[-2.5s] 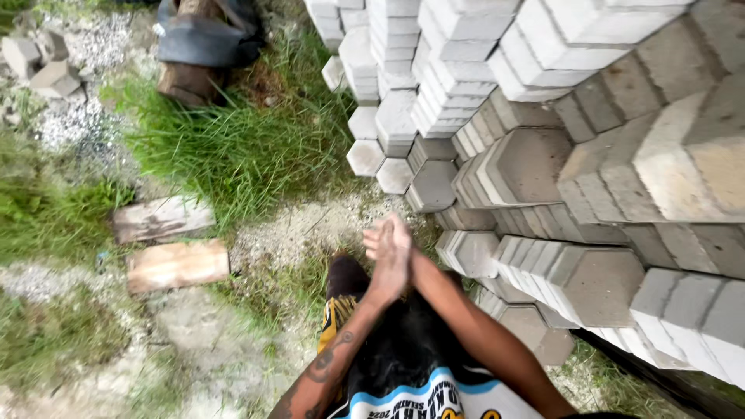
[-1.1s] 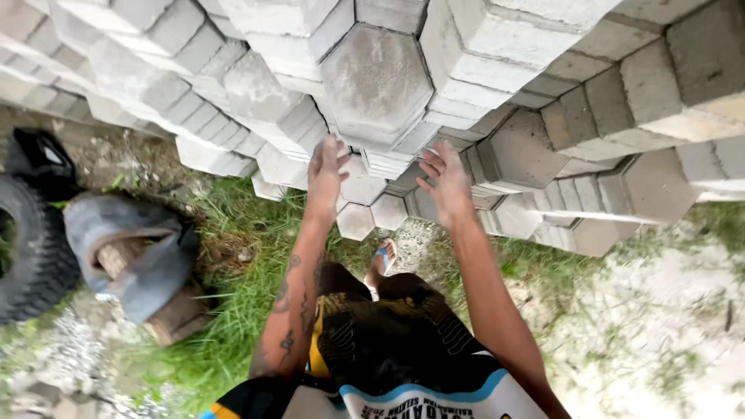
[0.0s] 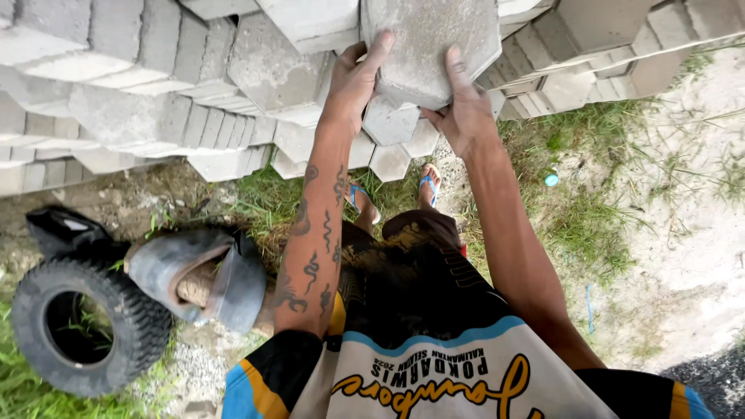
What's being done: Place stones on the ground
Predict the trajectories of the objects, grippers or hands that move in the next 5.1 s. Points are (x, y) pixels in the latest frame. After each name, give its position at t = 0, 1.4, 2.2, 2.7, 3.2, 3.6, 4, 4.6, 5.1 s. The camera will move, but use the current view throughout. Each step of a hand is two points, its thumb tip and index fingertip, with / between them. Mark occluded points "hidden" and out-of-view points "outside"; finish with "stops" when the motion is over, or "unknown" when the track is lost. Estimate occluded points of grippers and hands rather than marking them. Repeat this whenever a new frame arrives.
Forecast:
hexagonal paver with brownish stain: (428, 44) (380, 276) (329, 212) (329, 180) (322, 178) (326, 172) (329, 174) (322, 178) (322, 177)
left hand: (388, 35)/(389, 44) (362, 275)/(362, 280) (315, 206)/(320, 222) (317, 176)/(320, 183) (312, 175)/(312, 180) (313, 175)/(309, 177) (317, 176)/(306, 180) (303, 203)/(302, 201) (284, 208)/(279, 210)
right hand: (451, 52)/(433, 70) (401, 277)/(409, 269) (339, 209)/(361, 214) (332, 181)/(345, 180) (329, 178)/(338, 175) (335, 173)/(348, 174) (338, 176)/(350, 179) (324, 185)/(326, 187) (336, 179)/(338, 181)

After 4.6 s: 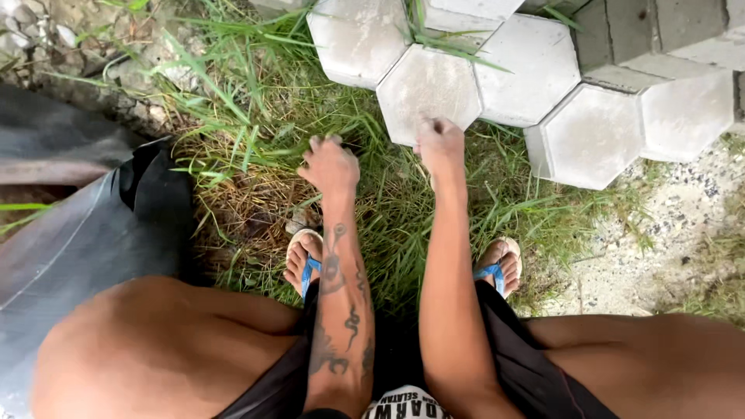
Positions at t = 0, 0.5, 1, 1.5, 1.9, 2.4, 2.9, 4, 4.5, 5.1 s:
dark wooden stick: hidden (279, 112) (142, 101) stops
left hand: (342, 148)/(339, 144) (300, 128)/(285, 129) (415, 95)/(407, 73) (417, 115)/(410, 66) (421, 101)/(405, 65) (548, 105)/(560, 77) (587, 146)/(584, 110) (467, 78)/(468, 78) (446, 83)/(452, 79) (430, 86)/(435, 84)
right hand: (422, 117)/(418, 128) (457, 117)/(451, 126) (466, 110)/(478, 96) (431, 81)/(446, 77) (430, 89)/(450, 75) (577, 74)/(520, 77) (617, 106)/(547, 95) (506, 93)/(490, 90) (483, 88)/(465, 89) (488, 85)/(477, 89)

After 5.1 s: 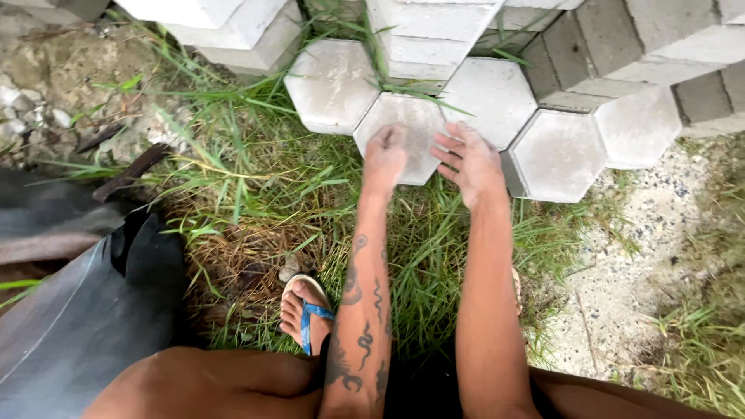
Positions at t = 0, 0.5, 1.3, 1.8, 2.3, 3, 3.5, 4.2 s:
left hand: (403, 128)/(408, 126) (394, 135)/(399, 128) (366, 157)/(371, 160) (433, 121)/(408, 118) (489, 131)/(462, 121) (538, 126)/(543, 103) outside unknown
right hand: (455, 121)/(448, 126) (458, 135)/(460, 142) (434, 163)/(438, 164) (428, 130)/(414, 140) (541, 103)/(488, 119) (602, 119)/(555, 113) outside unknown

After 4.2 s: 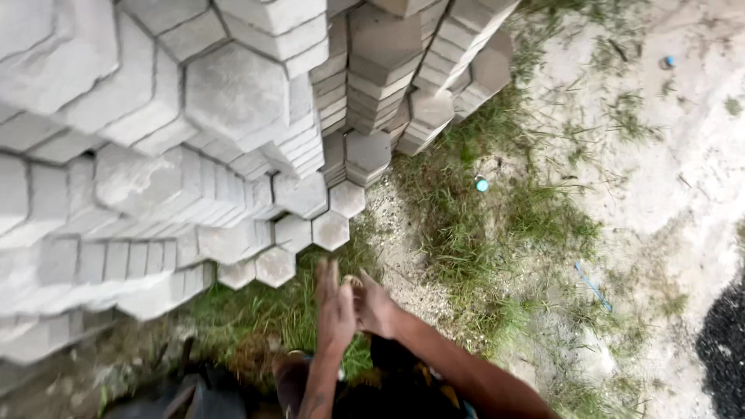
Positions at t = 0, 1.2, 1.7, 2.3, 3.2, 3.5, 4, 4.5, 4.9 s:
light gray hexagonal paver: (236, 93) (236, 93) (236, 93) (236, 93) (234, 94) (250, 131) (247, 131) (290, 177) (344, 269)
left hand: (341, 280)/(330, 259) (423, 355)/(386, 325) (429, 182)/(409, 169) (308, 199)/(328, 194) (242, 224)/(262, 219) (208, 163)/(230, 173) (192, 119)/(228, 146) (255, 186)/(249, 204) (324, 277)/(311, 277)
right hand: (360, 266)/(336, 287) (390, 319)/(381, 348) (399, 167)/(398, 189) (317, 151)/(312, 178) (240, 104)/(248, 124) (259, 142)/(265, 161) (276, 117)/(291, 140) (317, 177)/(327, 176) (364, 250)/(351, 265)

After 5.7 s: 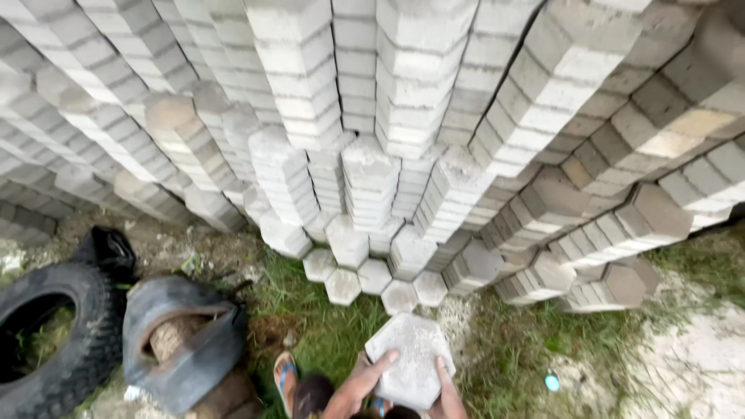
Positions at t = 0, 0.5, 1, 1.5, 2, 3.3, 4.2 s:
light gray hexagonal paver: (410, 358) (323, 317) (282, 294) (299, 308) (315, 317) (293, 309) (305, 297)
left hand: (396, 349)/(388, 349) (308, 311)/(297, 321) (256, 281)/(259, 292) (276, 288)/(272, 302) (304, 313)/(295, 323) (283, 294)/(282, 311) (293, 286)/(295, 294)
right hand: (439, 355)/(420, 354) (352, 310)/(348, 314) (308, 300)/(309, 302) (325, 319)/(327, 325) (329, 321)/(329, 327) (304, 304)/(305, 313) (315, 296)/(317, 300)

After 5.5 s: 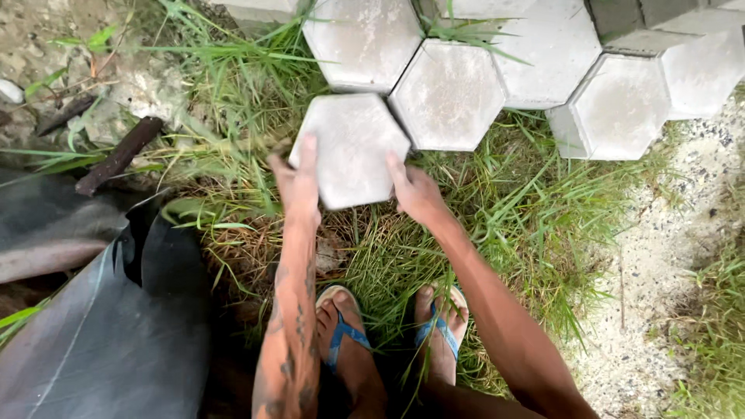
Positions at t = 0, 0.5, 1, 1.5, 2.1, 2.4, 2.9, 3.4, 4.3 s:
light gray hexagonal paver: (350, 149) (295, 179) (294, 177) (295, 167) (323, 194) (372, 157) (356, 142) (355, 139) (358, 149)
small gray-brown rock: (327, 258) (327, 258) (327, 258) (329, 260) (257, 325) stops
left hand: (318, 127)/(294, 140) (264, 163)/(221, 184) (261, 159)/(221, 180) (268, 148)/(222, 163) (329, 183)/(248, 165) (335, 143)/(298, 143) (311, 119)/(301, 136) (308, 131)/(302, 140) (487, 249)/(485, 198)
right hand: (384, 156)/(387, 177) (376, 194)/(384, 179) (373, 202)/(394, 188) (331, 260)/(333, 258) (398, 194)/(367, 222) (402, 160)/(388, 161) (376, 148)/(377, 151) (376, 144)/(389, 190) (472, 232)/(492, 200)

